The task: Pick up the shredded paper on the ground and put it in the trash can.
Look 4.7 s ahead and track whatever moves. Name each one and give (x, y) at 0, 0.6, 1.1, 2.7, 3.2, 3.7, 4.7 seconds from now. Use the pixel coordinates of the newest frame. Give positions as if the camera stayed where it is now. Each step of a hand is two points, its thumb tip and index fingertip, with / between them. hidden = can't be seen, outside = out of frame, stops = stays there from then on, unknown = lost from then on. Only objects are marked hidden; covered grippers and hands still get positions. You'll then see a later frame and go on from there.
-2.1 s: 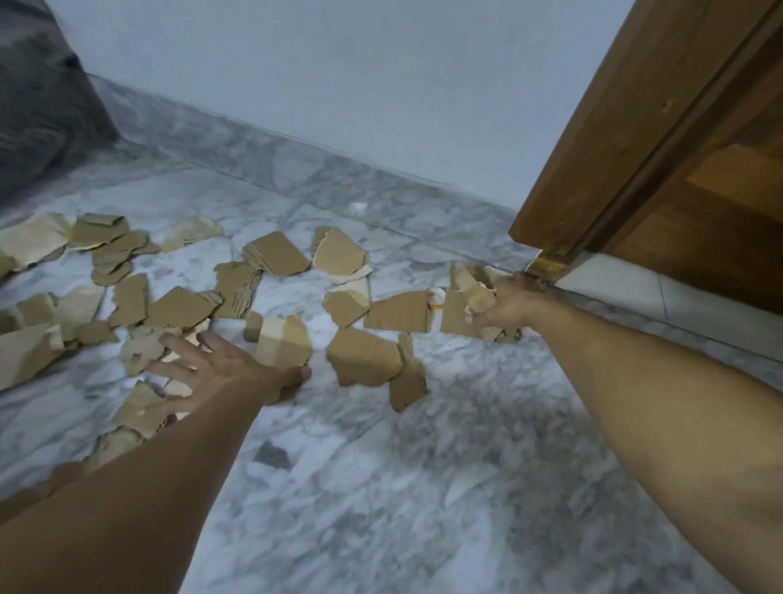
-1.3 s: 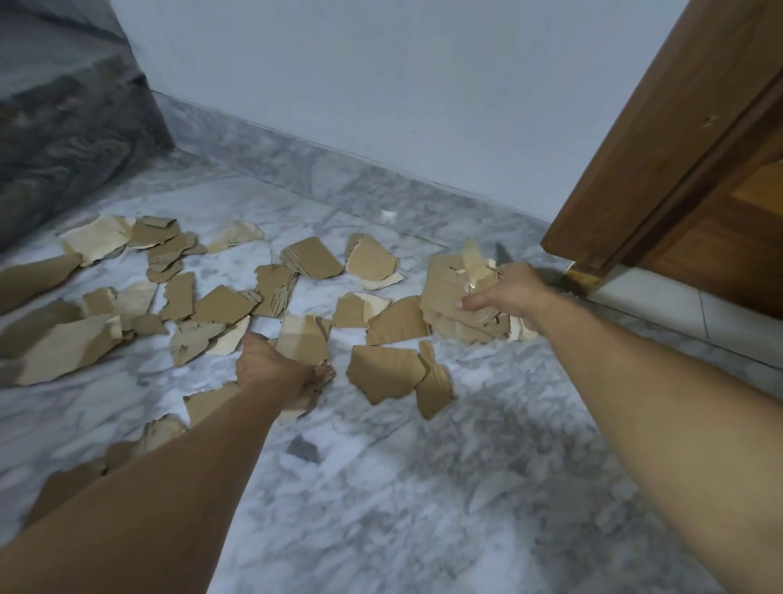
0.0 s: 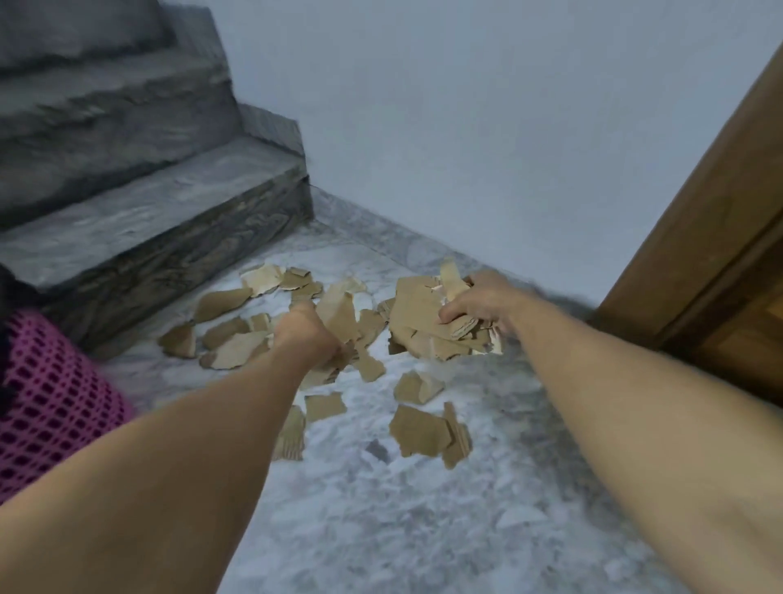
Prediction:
small bunch of cardboard scraps: (339, 325) outside outside hidden hidden hidden hidden
large bunch of cardboard scraps: (431, 318) (24, 245) outside hidden hidden hidden hidden
bunch of corrugated cardboard scraps: (290, 435) (290, 435) (290, 435) (295, 436) (272, 419) (308, 383) (320, 324)
bunch of brown cardboard scraps: (428, 432) (428, 432) hidden (409, 428) (409, 425) (408, 392) (429, 322)
left hand: (345, 348)/(317, 323) outside outside (320, 426)/(279, 438) (274, 418)/(277, 425) (328, 402)/(314, 355) (328, 342)/(315, 302)
right hand: (437, 327)/(451, 302) outside/(79, 215) outside (392, 434)/(447, 409) (398, 425)/(421, 413) (396, 394)/(421, 374) (416, 319)/(435, 307)

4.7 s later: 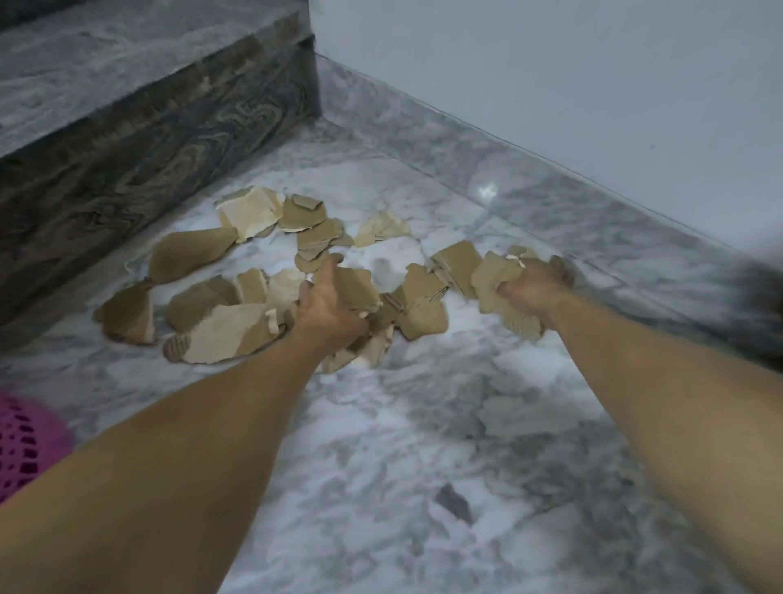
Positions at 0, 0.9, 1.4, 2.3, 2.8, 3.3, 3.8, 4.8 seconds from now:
bunch of corrugated cardboard scraps: (360, 306) (357, 305) (325, 300) (104, 243) hidden hidden hidden hidden
bunch of brown cardboard scraps: (508, 288) (463, 237) (472, 236) (328, 251) outside outside hidden hidden
left hand: (366, 323)/(341, 257) (368, 329)/(332, 278) (331, 314)/(298, 266) (170, 283)/(88, 192) unknown
right hand: (492, 284)/(516, 265) (460, 224)/(473, 213) (460, 233)/(482, 231) (304, 245)/(318, 202) unknown

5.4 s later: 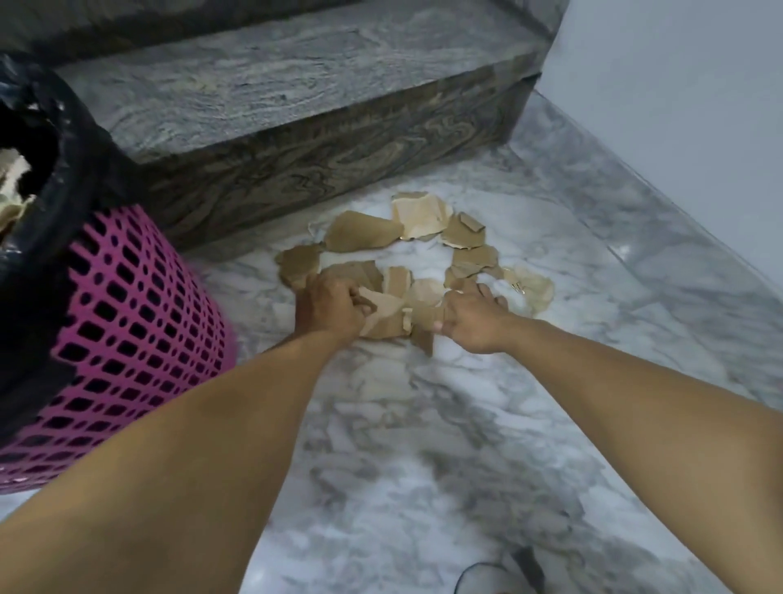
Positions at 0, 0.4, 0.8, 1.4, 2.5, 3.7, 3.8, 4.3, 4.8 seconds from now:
bunch of large cardboard pieces: (373, 309) (337, 304) (349, 312) (380, 287) (395, 302) (74, 44) outside outside outside
bunch of pale cardboard scraps: (425, 304) (395, 308) (413, 320) (457, 255) (441, 229) outside outside outside outside
left hand: (370, 304)/(360, 299) (332, 278)/(319, 278) (346, 293)/(319, 245) (365, 315)/(329, 239) (400, 292)/(373, 252) outside outside outside outside
right hand: (436, 323)/(447, 319) (387, 313)/(391, 298) (404, 313)/(417, 297) (449, 240)/(469, 234) (426, 231)/(444, 210) outside outside outside outside

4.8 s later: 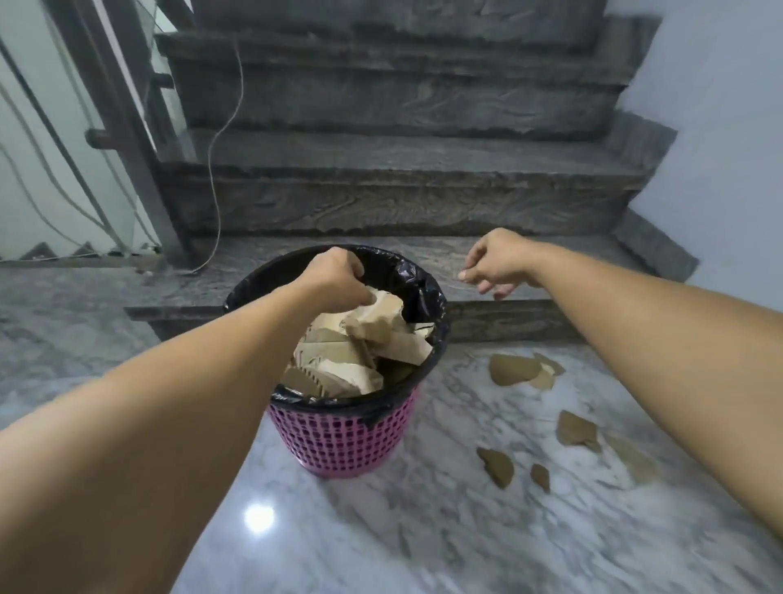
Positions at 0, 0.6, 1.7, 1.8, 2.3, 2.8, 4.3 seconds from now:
rounded brown cardboard scraps: (514, 369) (514, 369) (514, 369) (514, 369) (514, 369) (511, 371) (495, 332)
cardboard scraps with tape: (621, 452) (621, 452) (583, 436) (580, 437) (567, 390) (543, 377) (562, 349)
left hand: (377, 298)/(363, 274) (540, 380)/(526, 366) (544, 480)/(548, 467) (541, 483)/(549, 474) (541, 459)/(544, 455) (501, 380)/(495, 368) (496, 313)/(490, 310)
right hand: (457, 278)/(466, 276) (587, 379)/(595, 377) (580, 431)/(587, 428) (574, 439)/(579, 427) (558, 390)/(566, 384) (531, 375)/(542, 364) (549, 351)/(554, 336)

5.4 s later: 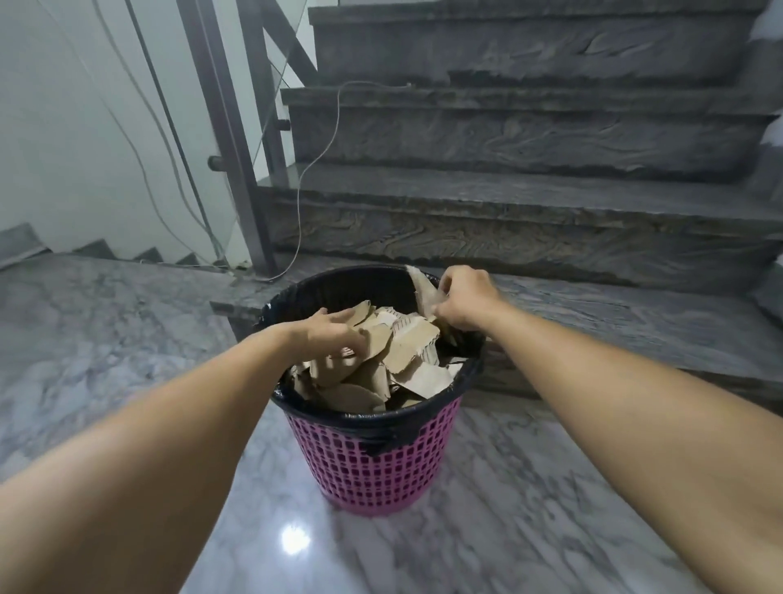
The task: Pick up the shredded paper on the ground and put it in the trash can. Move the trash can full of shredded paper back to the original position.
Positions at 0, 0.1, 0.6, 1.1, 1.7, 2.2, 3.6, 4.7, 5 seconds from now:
pink trash can with black liner: (371, 392) (371, 392) (371, 392) (371, 392) (371, 392) (371, 392) (254, 221) outside outside
left hand: (369, 355)/(360, 309) (386, 352)/(363, 317) (353, 372)/(356, 349) (348, 419)/(366, 339) (359, 415)/(370, 326) (363, 425)/(371, 336) (4, 265)/(22, 247) unknown
right hand: (425, 295)/(440, 293) (439, 302)/(444, 303) (432, 315)/(429, 316) (416, 409)/(392, 331) (436, 390)/(390, 317) (434, 393)/(387, 332) (430, 210)/(412, 207) outside outside

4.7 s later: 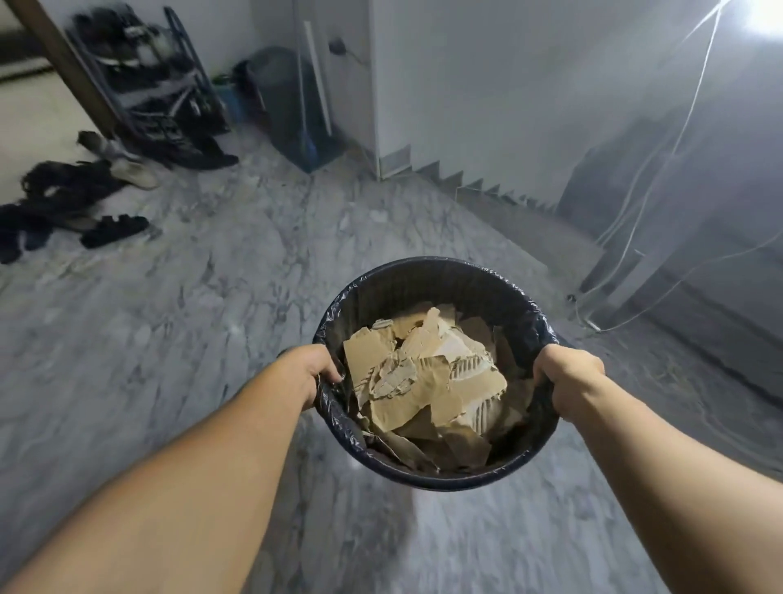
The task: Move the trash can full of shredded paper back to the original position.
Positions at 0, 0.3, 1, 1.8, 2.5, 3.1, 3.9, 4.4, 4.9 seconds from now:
pink trash can with black liner: (434, 374) (412, 315) (349, 199) (315, 88) (306, 62) (310, 90) (324, 130) stops
left hand: (331, 390)/(338, 381) (326, 328)/(314, 316) (280, 199)/(267, 196) (261, 87)/(250, 83) (264, 63)/(253, 58) (279, 91)/(271, 97) (296, 137)/(291, 141) (309, 130)/(287, 119) (318, 137)/(295, 124)
right hand: (543, 384)/(547, 377) (508, 301)/(508, 303) (424, 183)/(431, 185) (373, 69)/(380, 73) (346, 51)/(353, 50) (340, 77)/(347, 77) (352, 117)/(356, 117) (347, 116)/(352, 112) (349, 130)/(350, 112)

